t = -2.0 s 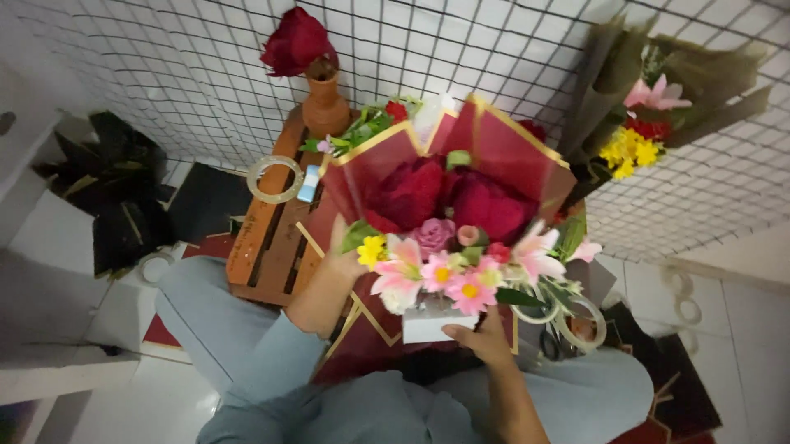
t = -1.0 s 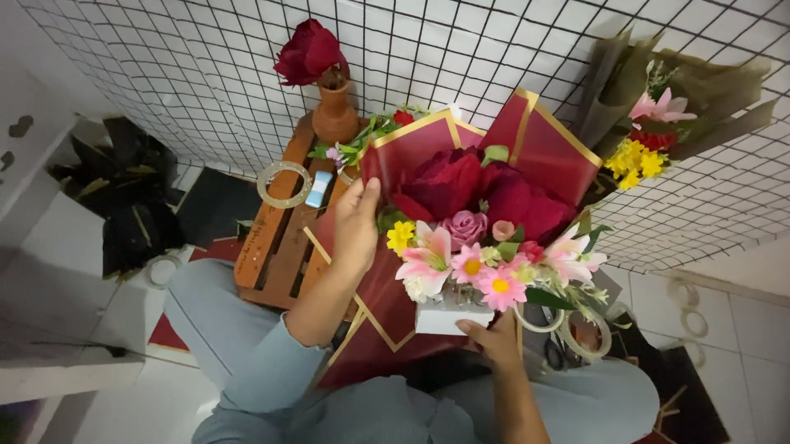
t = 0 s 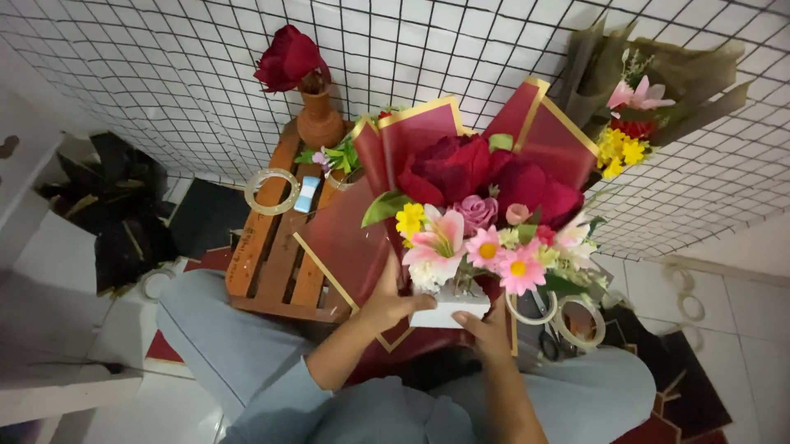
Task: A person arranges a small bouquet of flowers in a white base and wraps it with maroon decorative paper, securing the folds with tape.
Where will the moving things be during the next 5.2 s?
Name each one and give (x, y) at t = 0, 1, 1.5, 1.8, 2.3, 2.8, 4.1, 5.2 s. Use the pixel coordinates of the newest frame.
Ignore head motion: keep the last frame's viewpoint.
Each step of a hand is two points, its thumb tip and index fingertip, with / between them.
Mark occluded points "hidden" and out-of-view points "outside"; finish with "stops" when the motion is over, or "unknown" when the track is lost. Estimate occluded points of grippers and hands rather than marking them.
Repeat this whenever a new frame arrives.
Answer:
flower bouquet in white base: (467, 228) (428, 219) (426, 232) (426, 231) (422, 230) (475, 186) (482, 197) (412, 217)
folded maroon gold-edged paper: (352, 247) (346, 250) (343, 260) (344, 258) (340, 263) (351, 260) (349, 266) (335, 253)
left hand: (438, 310)/(410, 234) (397, 267)/(378, 267) (398, 272)/(379, 277) (397, 274)/(378, 280) (384, 282)/(381, 279) (384, 302)/(363, 269) (395, 307)/(400, 297) (363, 292)/(362, 268)
right hand: (451, 317)/(478, 276) (423, 290)/(459, 263) (431, 299)/(461, 289) (422, 294)/(448, 295) (428, 287)/(454, 280) (502, 273)/(499, 264) (500, 284)/(495, 269) (418, 280)/(423, 271)

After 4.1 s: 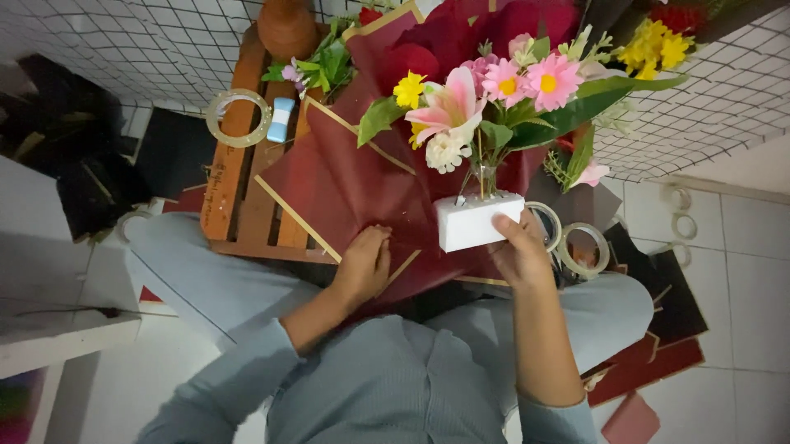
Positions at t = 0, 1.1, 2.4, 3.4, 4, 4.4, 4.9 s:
flower bouquet in white base: (484, 117) (402, 144) (400, 139) (399, 136) (440, 136) (451, 146) (456, 164)
folded maroon gold-edged paper: (333, 203) (316, 189) (315, 190) (318, 181) (314, 137) stops
left hand: (386, 245)/(392, 234) (351, 231)/(349, 205) (382, 221)/(356, 212) (383, 225)/(363, 205) (392, 229)/(371, 196) (397, 229)/(381, 196) (394, 234)/(380, 205)
right hand: (501, 217)/(496, 201) (411, 216)/(416, 205) (412, 210)/(436, 207) (412, 215)/(427, 209) (433, 224)/(449, 206) (436, 233)/(460, 208) (434, 235)/(454, 210)

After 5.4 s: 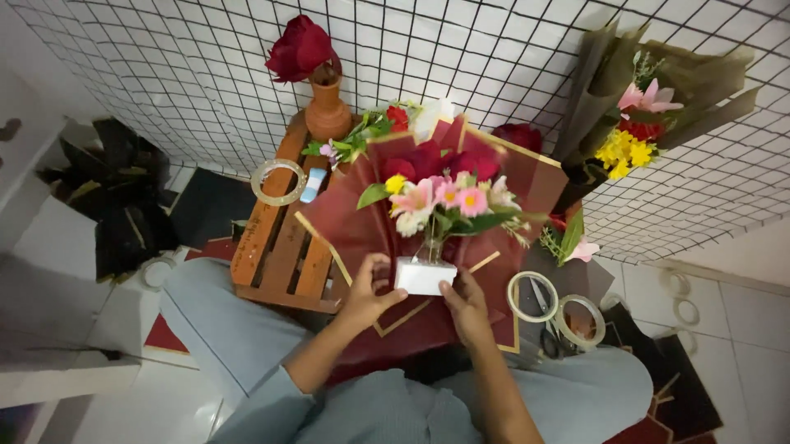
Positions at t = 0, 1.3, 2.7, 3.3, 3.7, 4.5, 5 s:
flower bouquet in white base: (434, 207) (445, 216) (416, 275) (434, 252) (445, 232) (428, 235) (423, 238)
folded maroon gold-edged paper: (352, 232) (356, 243) (344, 252) (351, 221) (350, 239) (341, 236) (342, 235)
left hand: (409, 295)/(390, 262) (401, 270)/(398, 256) (388, 265)/(392, 254) (391, 266)/(394, 247) (389, 278)/(390, 255) (381, 265)/(383, 258) (375, 277)/(385, 269)
right hand: (441, 285)/(447, 265) (447, 286)/(474, 268) (441, 343)/(449, 312) (448, 329)/(459, 300) (443, 312)/(449, 291) (433, 312)/(442, 292) (431, 316)/(440, 294)

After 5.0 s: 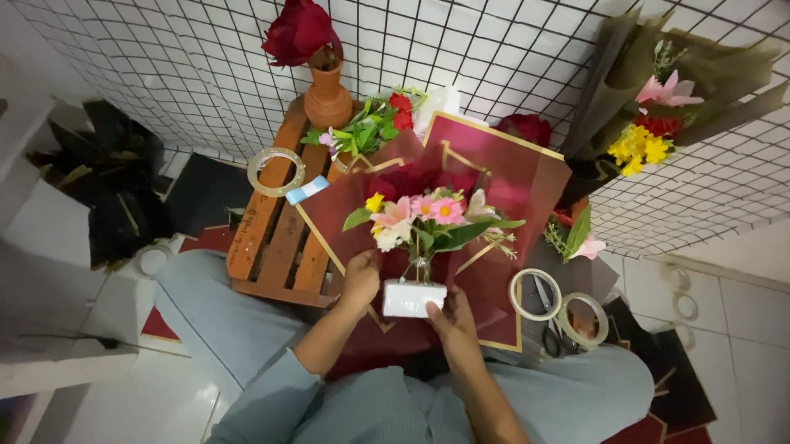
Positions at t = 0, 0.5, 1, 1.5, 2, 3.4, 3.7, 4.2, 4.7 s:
flower bouquet in white base: (423, 226) (421, 220) (418, 225) (421, 234) (453, 233) (609, 177) (588, 185) (586, 196) (565, 201)
folded maroon gold-edged paper: (339, 222) (340, 229) (340, 236) (338, 235) (361, 177) (411, 271) (388, 258) (353, 256) (324, 266)
left hand: (374, 264)/(384, 257) (397, 276)/(394, 261) (401, 284)/(389, 263) (402, 313)/(391, 272) (414, 312)/(407, 269) (433, 288)/(429, 239) (448, 333)/(460, 272) (369, 307)/(392, 279) (305, 218)/(312, 204)
right hand: (431, 306)/(440, 284) (436, 299)/(439, 285) (436, 295)/(458, 269) (437, 305)/(447, 276) (451, 308)/(454, 293) (638, 266)/(609, 252) (616, 281)/(596, 274) (620, 281)/(595, 295) (578, 299)/(570, 283)

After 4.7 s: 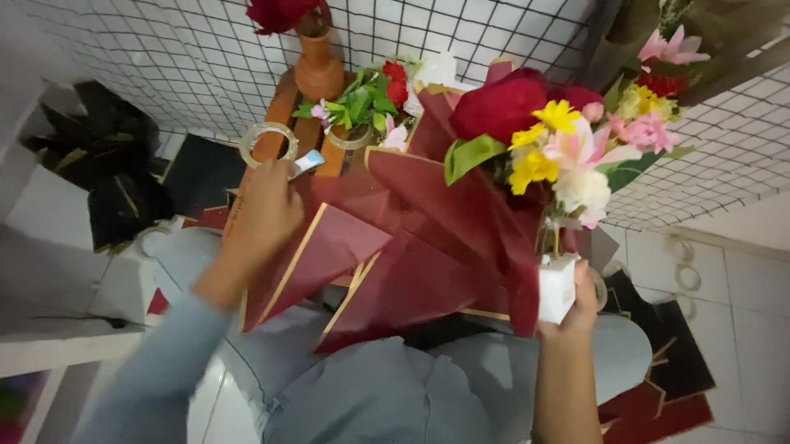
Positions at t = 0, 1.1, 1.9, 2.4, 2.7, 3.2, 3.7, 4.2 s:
flower bouquet in white base: (562, 173) (462, 213) (453, 251) (454, 212) (422, 221) stops
folded maroon gold-edged paper: (318, 244) (296, 237) stops
folded maroon gold-edged paper: (401, 290) (407, 293) (396, 278) (382, 240) (378, 249) stops
left hand: (298, 196)/(304, 181) (388, 251)/(391, 244) (390, 264)/(389, 239) (385, 252)/(376, 231) (373, 240)/(365, 241) (373, 252)/(366, 243) (411, 277)/(380, 246) (412, 279)/(374, 249)
right hand: (574, 272)/(566, 257) (492, 280)/(484, 268) (486, 308)/(464, 309) (455, 285)/(476, 273) (426, 276)/(447, 259) (417, 265)/(442, 255) (422, 267)/(451, 268) (442, 254)/(451, 262)

